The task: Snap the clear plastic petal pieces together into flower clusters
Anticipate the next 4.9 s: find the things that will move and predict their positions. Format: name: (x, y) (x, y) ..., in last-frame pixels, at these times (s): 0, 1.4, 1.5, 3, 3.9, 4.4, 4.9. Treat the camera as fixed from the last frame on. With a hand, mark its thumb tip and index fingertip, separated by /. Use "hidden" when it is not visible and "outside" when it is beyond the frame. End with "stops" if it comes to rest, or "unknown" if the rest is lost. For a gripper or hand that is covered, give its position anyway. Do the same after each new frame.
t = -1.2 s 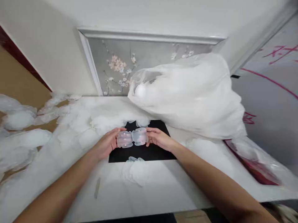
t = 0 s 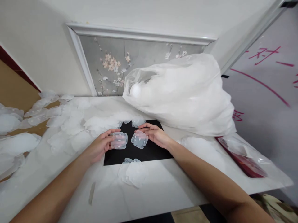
clear plastic petal piece: (119, 141) (118, 137) (119, 138) (119, 140) (129, 155) hidden hidden
clear plastic petal piece: (140, 139) (136, 134) (136, 134) (134, 138) hidden hidden hidden
clear plastic petal piece: (138, 122) (138, 122) (138, 122) (138, 122) (138, 122) (135, 118) (125, 143)
left hand: (118, 137)/(121, 131) (121, 135)/(119, 127) (117, 128)/(121, 128) (110, 124)/(116, 131) (133, 160)/(138, 151) (118, 131)/(120, 130) (124, 142)/(125, 133)
right hand: (144, 134)/(140, 128) (140, 138)/(137, 130) (139, 139)/(136, 131) (141, 145)/(136, 135) (144, 129)/(139, 127) (139, 121)/(134, 118) (132, 141)/(129, 140)

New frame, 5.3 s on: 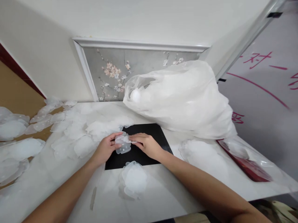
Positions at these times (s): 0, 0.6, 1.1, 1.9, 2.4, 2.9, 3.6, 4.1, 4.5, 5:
clear plastic petal piece: (123, 146) (123, 141) (121, 139) (122, 141) (121, 140) (121, 141) (130, 167) hidden hidden hidden
clear plastic petal piece: (125, 140) (136, 138) (138, 139) (138, 138) (139, 134) (138, 135) (145, 165) hidden hidden hidden
clear plastic petal piece: hidden hidden hidden hidden hidden hidden (119, 140) (117, 136) (122, 147) (121, 142)
clear plastic petal piece: hidden hidden hidden hidden hidden hidden hidden (128, 123) (137, 140) (137, 141)
left hand: (123, 144)/(124, 134) (121, 149)/(125, 146) (118, 135)/(117, 132) (117, 146)/(121, 130) (120, 139)/(119, 139) (116, 133)/(121, 135) (128, 161)/(128, 164) (115, 137)/(118, 140) (118, 155)/(127, 147) (118, 142)/(120, 145)
right hand: (133, 143)/(127, 141) (142, 141)/(135, 130) (146, 142)/(137, 130) (146, 145)/(136, 129) (140, 133)/(137, 135) (143, 128)/(138, 129) (142, 168)/(143, 162) (131, 124)/(128, 125) (144, 141)/(142, 144) (144, 142)/(144, 148)

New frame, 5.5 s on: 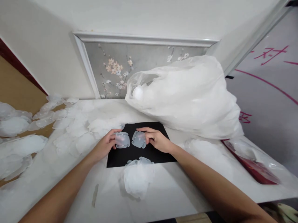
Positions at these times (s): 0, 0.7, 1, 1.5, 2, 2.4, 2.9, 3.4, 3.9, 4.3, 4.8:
clear plastic petal piece: (122, 140) (124, 141) (127, 142) (120, 157) (118, 148) (116, 136) (119, 137) (119, 141) (120, 140) (121, 140) hidden
clear plastic petal piece: (139, 139) (138, 139) (138, 139) (138, 139) (138, 139) (138, 139) (137, 140) (140, 133) (139, 136) (139, 136) (141, 158)
left hand: (119, 140)/(122, 132) (123, 136)/(121, 138) (128, 143)/(121, 141) (124, 154)/(112, 153) (120, 140)/(114, 140) (112, 142)/(116, 134) (118, 143)/(117, 135) (118, 132)/(114, 139) (111, 127)/(120, 130) (108, 127)/(121, 129) (120, 134)/(125, 137)
right hand: (149, 139)/(149, 146) (143, 136)/(137, 135) (131, 144)/(129, 140) (133, 164)/(127, 172) outside (141, 146)/(136, 132) (141, 149)/(135, 132) (142, 130)/(141, 128) (146, 122)/(138, 128) (146, 121)/(140, 128) (135, 161)/(137, 153)

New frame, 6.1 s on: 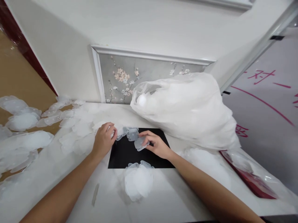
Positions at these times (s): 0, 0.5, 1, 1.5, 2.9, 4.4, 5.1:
clear plastic petal piece: (115, 133) (126, 143) (125, 142) (127, 142) hidden hidden hidden
clear plastic petal piece: hidden hidden hidden hidden (120, 132) (125, 144) (125, 143)
clear plastic petal piece: (133, 134) (133, 134) (133, 134) (133, 134) (133, 135) (138, 143) (138, 142)
left hand: (116, 131)/(117, 133) (124, 140)/(125, 133) (120, 150)/(130, 134) (127, 146)/(129, 145) (122, 138)/(123, 137) (122, 141)/(125, 134) (119, 151)/(128, 137)
right hand: (145, 145)/(145, 147) (144, 143)/(142, 139) (144, 141)/(144, 135) (143, 140)/(145, 141) (138, 147)/(135, 145) (141, 151)/(139, 139) (141, 150)/(141, 145)

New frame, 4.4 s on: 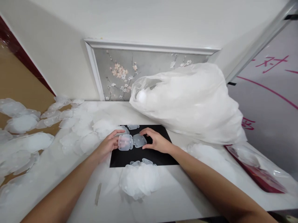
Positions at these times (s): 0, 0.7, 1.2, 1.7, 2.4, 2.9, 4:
clear plastic petal piece: (125, 142) (125, 142) (124, 141) (125, 141) (134, 162) hidden hidden
clear plastic petal piece: (139, 141) (139, 140) (143, 138) (143, 139) (146, 141) hidden hidden
clear plastic petal piece: hidden hidden hidden hidden (122, 130) (123, 130) (130, 143)
clear plastic petal piece: (133, 126) (133, 126) (133, 126) (133, 126) (133, 126) (133, 125) (143, 141)
left hand: (122, 140)/(125, 133) (120, 150)/(129, 135) (123, 132)/(122, 133) (118, 130)/(125, 132) (138, 166)/(141, 158) (119, 138)/(122, 141) (124, 149)/(129, 131)
right hand: (142, 149)/(140, 137) (142, 148)/(142, 143) (146, 131)/(145, 130) (147, 128)/(144, 132) (146, 134)/(145, 132) (138, 131)/(136, 126) (148, 152)/(144, 134)

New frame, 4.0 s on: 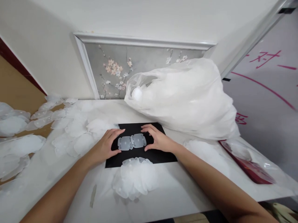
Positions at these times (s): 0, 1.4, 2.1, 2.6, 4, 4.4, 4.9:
clear plastic petal piece: (125, 143) (124, 145) (121, 138) (121, 138) hidden hidden hidden
clear plastic petal piece: hidden hidden hidden hidden (112, 131) (122, 142) (121, 142)
clear plastic petal piece: hidden hidden hidden hidden (128, 115) (136, 134) (136, 136)
left hand: (120, 149)/(124, 131) (113, 148)/(126, 132) (118, 132)/(115, 136) (112, 129)/(118, 131) (110, 129)/(111, 127) (123, 141)/(120, 133) (119, 140)/(119, 130)
right hand: (143, 151)/(140, 133) (153, 141)/(137, 137) (143, 134)/(140, 131) (146, 128)/(142, 131) (128, 112)/(125, 113) (142, 133)/(142, 128) (143, 136)/(138, 137)

